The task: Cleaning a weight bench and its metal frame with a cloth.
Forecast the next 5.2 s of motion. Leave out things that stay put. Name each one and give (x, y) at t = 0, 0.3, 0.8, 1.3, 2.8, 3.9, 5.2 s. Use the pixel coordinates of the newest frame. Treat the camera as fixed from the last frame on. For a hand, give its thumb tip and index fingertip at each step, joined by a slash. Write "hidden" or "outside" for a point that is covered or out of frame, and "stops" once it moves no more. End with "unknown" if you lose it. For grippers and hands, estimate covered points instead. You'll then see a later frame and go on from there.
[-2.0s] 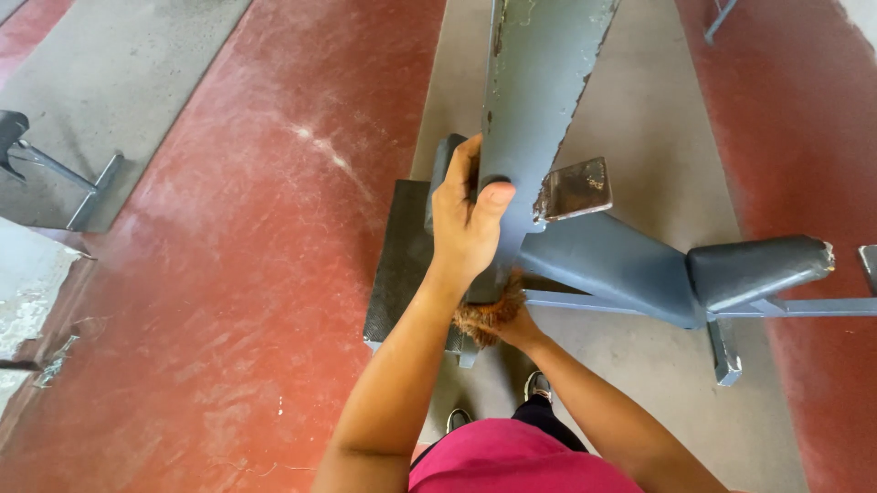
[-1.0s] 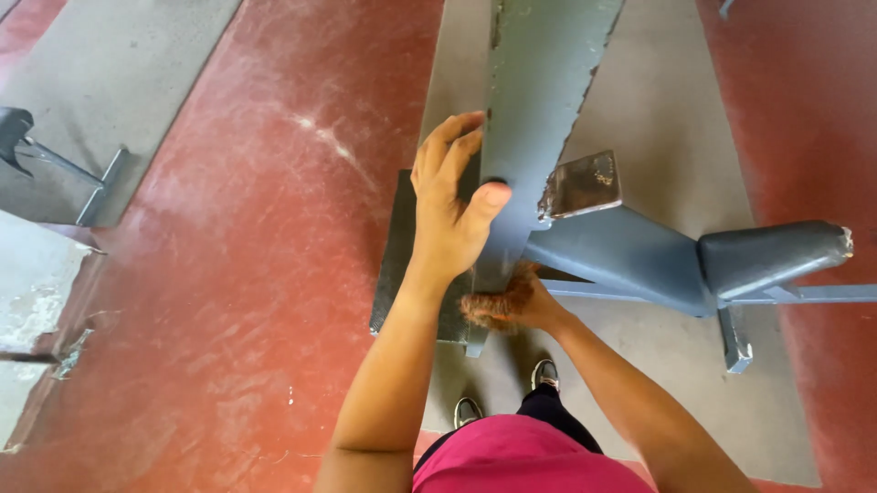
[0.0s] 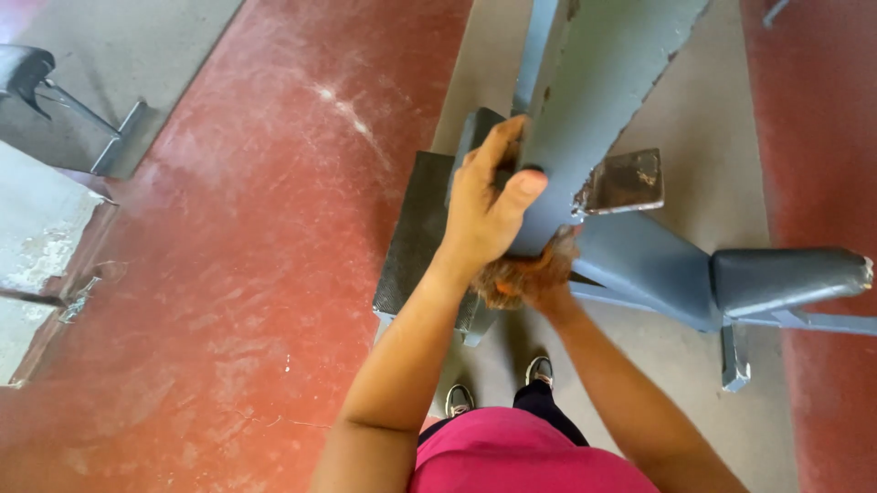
round shaggy mop-head cloth with orange center: (521, 278) (507, 318) (525, 275) (515, 296) (495, 306) (496, 318) (484, 269)
left hand: (546, 182)/(543, 125) (540, 180)/(540, 125) (549, 179)/(539, 123) (470, 304)/(474, 324) (512, 284)/(474, 274) (517, 294)/(469, 297) (510, 264)/(477, 242)
right hand: (494, 257)/(533, 220) (485, 320)/(492, 305) (489, 263)/(510, 231) (475, 294)/(522, 238) (519, 291)/(538, 224) (549, 314)/(532, 295) (564, 228)/(549, 231)

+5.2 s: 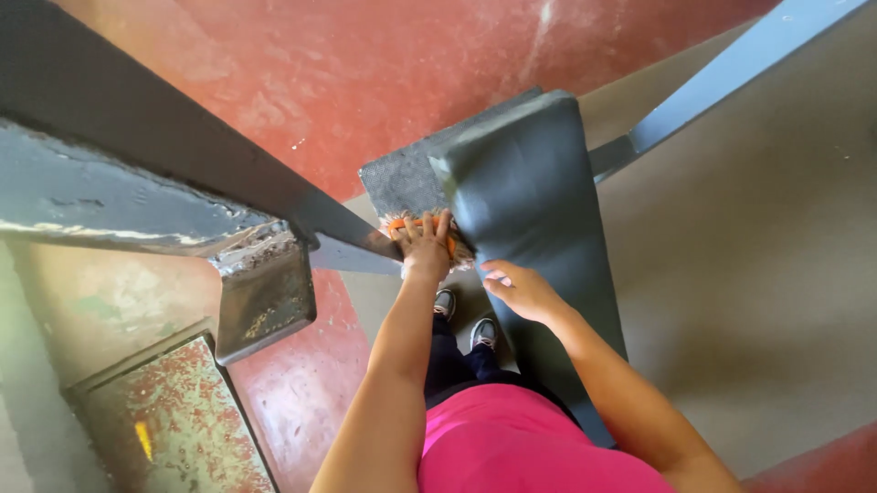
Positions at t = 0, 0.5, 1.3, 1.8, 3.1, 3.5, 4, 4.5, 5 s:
round shaggy mop-head cloth with orange center: (423, 237) (433, 255) (523, 217) (543, 176) (562, 170) (521, 280) (557, 199) (583, 175) (610, 163)
left hand: (447, 257)/(445, 213) (441, 275)/(439, 239) (547, 251)/(542, 193) (571, 161)/(560, 106) (597, 179)/(611, 133) (536, 270)/(544, 253) (561, 184)/(585, 149) (582, 178)/(598, 142) (583, 174)/(597, 140)
right hand: (486, 282)/(483, 270) (513, 273)/(508, 262) (564, 262)/(583, 233) (555, 248)/(581, 208) (588, 238)/(615, 208) (563, 262)/(587, 235) (536, 233)/(560, 199) (593, 181)/(595, 163) (599, 176)/(613, 158)

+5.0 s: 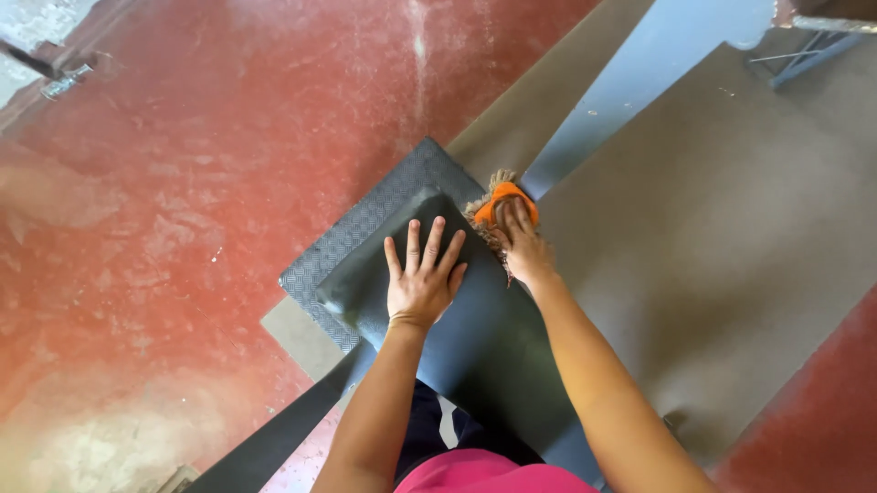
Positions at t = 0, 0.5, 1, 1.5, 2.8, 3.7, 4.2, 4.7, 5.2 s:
round shaggy mop-head cloth with orange center: (503, 215) (495, 225) (669, 141) (607, 144) outside (606, 261) (576, 187) outside (526, 178)
left hand: (467, 263)/(466, 230) (464, 266)/(464, 234) (461, 259)/(459, 227) (460, 257)/(458, 225) (464, 260)/(455, 224) (532, 248)/(539, 244) (535, 206)/(605, 197) outside (552, 187)/(503, 177)
right hand: (496, 232)/(505, 208) (510, 244)/(498, 269) (691, 199)/(656, 153) (572, 122)/(622, 109) outside (676, 205)/(640, 203) (679, 140)/(676, 130) (622, 196)/(622, 168) (559, 278)/(560, 258)

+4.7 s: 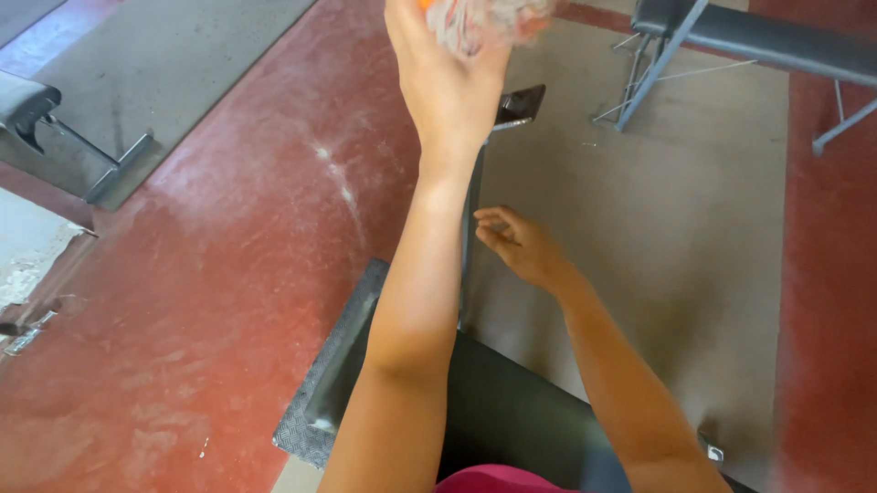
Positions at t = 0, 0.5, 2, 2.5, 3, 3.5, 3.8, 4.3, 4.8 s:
round shaggy mop-head cloth with orange center: (480, 19) (432, 251) (488, 423) (528, 444) (578, 463) (594, 461) (467, 391) (411, 356) (380, 349)
left hand: (500, 27)/outside (449, 249)/(419, 257) (508, 462)/(505, 409) outside/(549, 436) outside/(598, 456) (608, 481)/(608, 455) (489, 404)/(475, 372) (430, 352)/(407, 328) (394, 348)/(371, 328)
right hand: (482, 234)/(480, 218) (482, 311)/(481, 298) (529, 477)/(521, 449) outside/(572, 458) outside/(626, 471) outside outside/(587, 463) (484, 407)/(474, 372) (389, 361)/(376, 329)

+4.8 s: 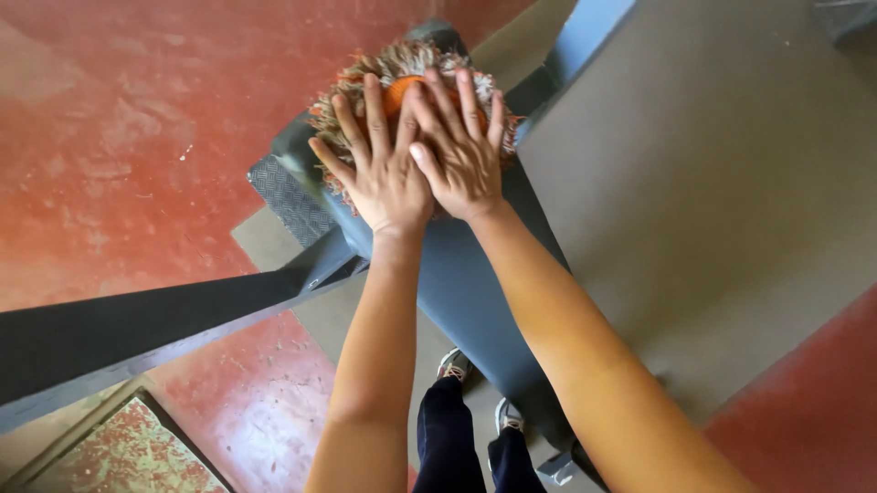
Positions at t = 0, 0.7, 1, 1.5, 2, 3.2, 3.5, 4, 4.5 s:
round shaggy mop-head cloth with orange center: (408, 120) (509, 282) (548, 330) (576, 388) (487, 236) (403, 182) (456, 165) (485, 145) (493, 120)
left hand: (426, 130)/(409, 83) (529, 293)/(518, 269) (561, 342)/(559, 319) (578, 398)/(597, 381) (495, 251)/(498, 214) (409, 200)/(384, 149) (470, 185)/(470, 123) (516, 134)/(498, 110) (529, 150)/(498, 117)
right hand: (412, 144)/(415, 88) (516, 304)/(517, 264) (552, 349)/(558, 313) (573, 393)/(588, 372) (491, 247)/(510, 205) (406, 205)/(413, 157) (463, 185)/(478, 149) (512, 134)/(505, 119) (538, 91)/(525, 89)

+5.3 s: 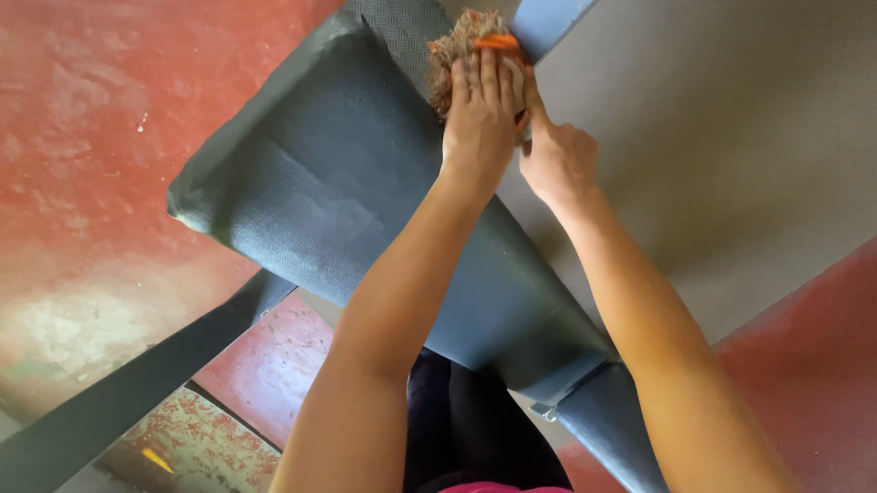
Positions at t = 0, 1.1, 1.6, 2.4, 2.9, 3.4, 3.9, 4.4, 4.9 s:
round shaggy mop-head cloth with orange center: (480, 71) (380, 250) (524, 322) (620, 454) (628, 426) (625, 461) (640, 431) (652, 404) (617, 388)
left hand: (505, 119)/(504, 63) (406, 284)/(392, 237) (512, 377)/(528, 332) (605, 465)/(614, 446) (637, 445)/(624, 418) (636, 488)/(619, 456) (637, 456)/(640, 438) (655, 418)/(647, 393) (639, 401)/(615, 377)
right hand: (528, 132)/(537, 69) (363, 297)/(348, 257) (517, 359)/(531, 333) (665, 473)/(674, 456) (713, 482)/(720, 468) outside/(730, 477) outside/(749, 483) outside/(748, 482) (706, 480)/(707, 477)

